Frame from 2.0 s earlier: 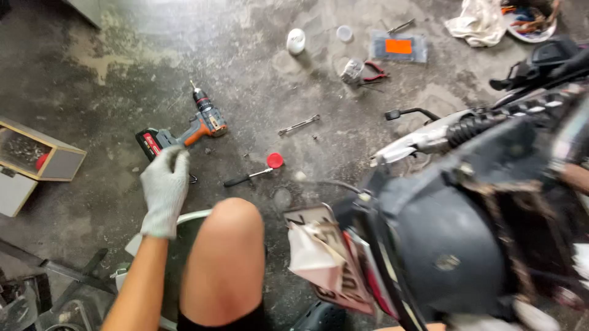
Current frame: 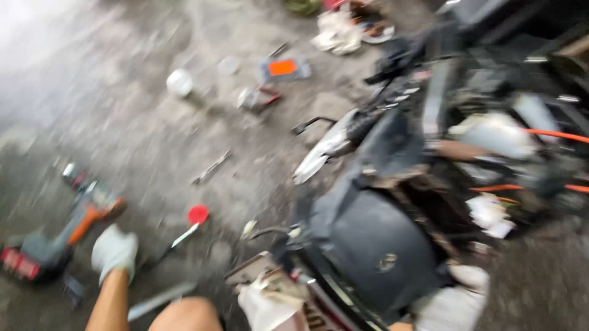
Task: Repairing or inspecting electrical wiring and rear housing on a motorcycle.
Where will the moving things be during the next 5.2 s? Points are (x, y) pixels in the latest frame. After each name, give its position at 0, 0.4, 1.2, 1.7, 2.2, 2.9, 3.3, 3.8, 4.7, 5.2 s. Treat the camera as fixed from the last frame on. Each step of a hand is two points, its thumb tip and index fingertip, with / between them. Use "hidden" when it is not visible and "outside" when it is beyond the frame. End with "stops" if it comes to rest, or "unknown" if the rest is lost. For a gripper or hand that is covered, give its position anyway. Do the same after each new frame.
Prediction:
small metal bolt with washer: hidden hidden (451, 175) (458, 169) (467, 172) (463, 165) (475, 165) (466, 162) (479, 162) (463, 165)
left hand: (130, 236)/(122, 235) (218, 177)/(215, 166) (442, 176)/(445, 162) (451, 174)/(450, 158) (468, 187)/(451, 187) (461, 181)/(453, 175) (460, 184)/(467, 167) (463, 179)/(456, 170) (471, 184)/(472, 166) (463, 179)/(448, 179)

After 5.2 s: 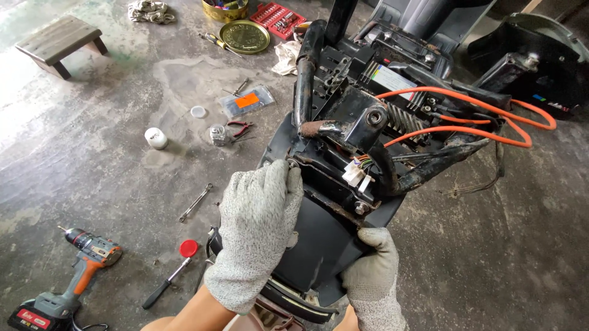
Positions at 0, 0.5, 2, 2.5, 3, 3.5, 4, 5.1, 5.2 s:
left hand: (297, 175)/(285, 180) (304, 179)/(280, 173) (286, 172)/(279, 172) (292, 181)/(280, 173) (288, 177)/(278, 167) (294, 180)/(283, 162) (292, 181)/(286, 163) (282, 188)/(284, 161) (281, 189)/(284, 161)

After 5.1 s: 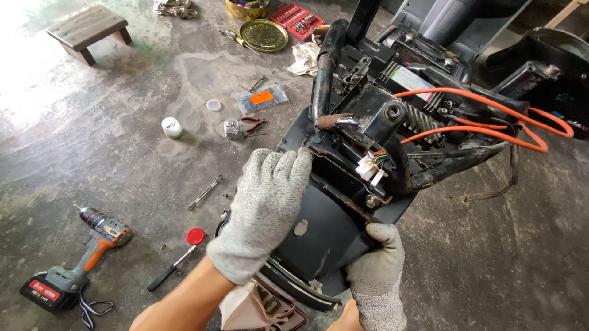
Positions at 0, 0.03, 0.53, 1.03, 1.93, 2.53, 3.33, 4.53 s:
black-handled socket driver: (172, 268) (172, 268) (172, 268) (172, 268) (160, 260) (245, 224) (257, 216) (244, 211)
left hand: (298, 179)/(302, 152) (297, 179)/(302, 152) (307, 169)/(305, 165) (178, 196)/(181, 186) (143, 284)/(139, 275) (209, 266)/(226, 248) (218, 236)/(253, 252) (196, 277)/(214, 231)
right hand: (374, 230)/(362, 209) (373, 230)/(362, 208) (383, 229)/(377, 207) unknown

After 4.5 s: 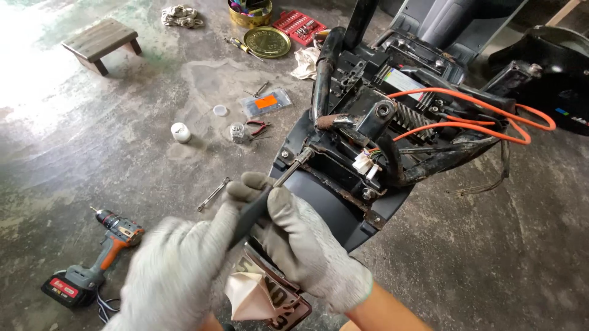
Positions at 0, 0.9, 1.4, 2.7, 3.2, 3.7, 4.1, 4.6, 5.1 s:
black-handled socket driver: (263, 199) (249, 214) (253, 227) (275, 258) (272, 246) (251, 227) (248, 211) (252, 215) (272, 190)
left hand: (221, 258)/(236, 216) (240, 235)/(236, 203) (249, 227)/(240, 195) (275, 250)/(276, 236) (264, 219)/(272, 246) (245, 199)/(246, 226) (247, 210)/(238, 220) (250, 214)/(240, 214) (265, 205)/(267, 201)
right hand: (282, 186)/(245, 185) (264, 181)/(226, 194) (268, 178)/(242, 189) (281, 209)/(244, 227) (274, 193)/(257, 210) (264, 181)/(260, 203) (263, 179)/(249, 198) (265, 176)/(250, 187) (291, 166)/(249, 170)

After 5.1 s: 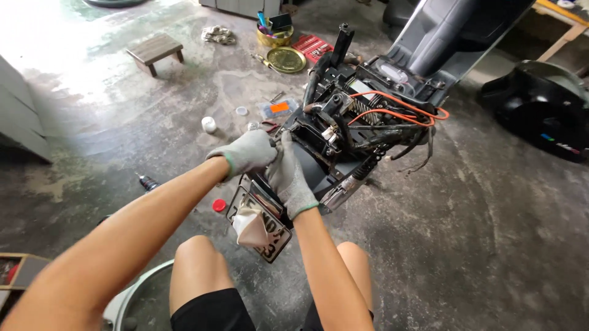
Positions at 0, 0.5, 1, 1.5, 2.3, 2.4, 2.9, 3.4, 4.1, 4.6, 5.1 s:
black-handled socket driver: (274, 143) (273, 145) (271, 145) (274, 151) (273, 146) (274, 146) (275, 146) (274, 144) (271, 142) (271, 144) (268, 153)
left hand: (271, 160)/(272, 158) (267, 139)/(259, 131) (264, 159)/(264, 154) (279, 159)/(281, 166) (266, 157)/(273, 151) (266, 160)/(272, 149) (281, 153)/(277, 158) (273, 150)/(271, 145) (272, 151)/(266, 150) (257, 152)/(261, 134) (262, 161)/(265, 163)
right hand: (288, 133)/(262, 134) (282, 130)/(266, 129) (281, 129)/(267, 132) (279, 136)/(265, 139) (280, 133)/(267, 137) (282, 132)/(268, 136) (282, 131)/(269, 136) (282, 133)/(270, 133) (282, 132)/(269, 129) (275, 130)/(264, 142) (278, 139)/(260, 145)

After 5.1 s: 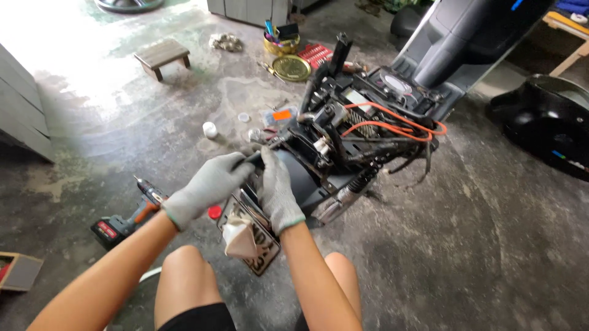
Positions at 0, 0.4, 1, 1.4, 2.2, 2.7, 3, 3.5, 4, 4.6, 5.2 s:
black-handled socket driver: (255, 158) (253, 159) (267, 159) (262, 165) (263, 157) (259, 157) (262, 154) (261, 154) (246, 155) (284, 200) (296, 199)
left hand: (248, 167)/(251, 168) (251, 167)/(248, 156) (257, 178)/(256, 149) (256, 166)/(255, 174) (258, 151)/(261, 167) (263, 168)/(252, 164) (259, 167)/(250, 156) (257, 172)/(251, 176) (232, 162)/(230, 162) (285, 215)/(277, 208) (293, 189)/(295, 211)
right hand: (267, 145)/(248, 150) (268, 142)/(253, 148) (274, 141)/(262, 146) (278, 143)/(262, 148) (280, 132)/(266, 139) (290, 116)/(287, 139) (290, 117)/(277, 130) (280, 124)/(274, 134) (274, 122)/(269, 138) (297, 170)/(281, 178) (318, 176)/(303, 182)

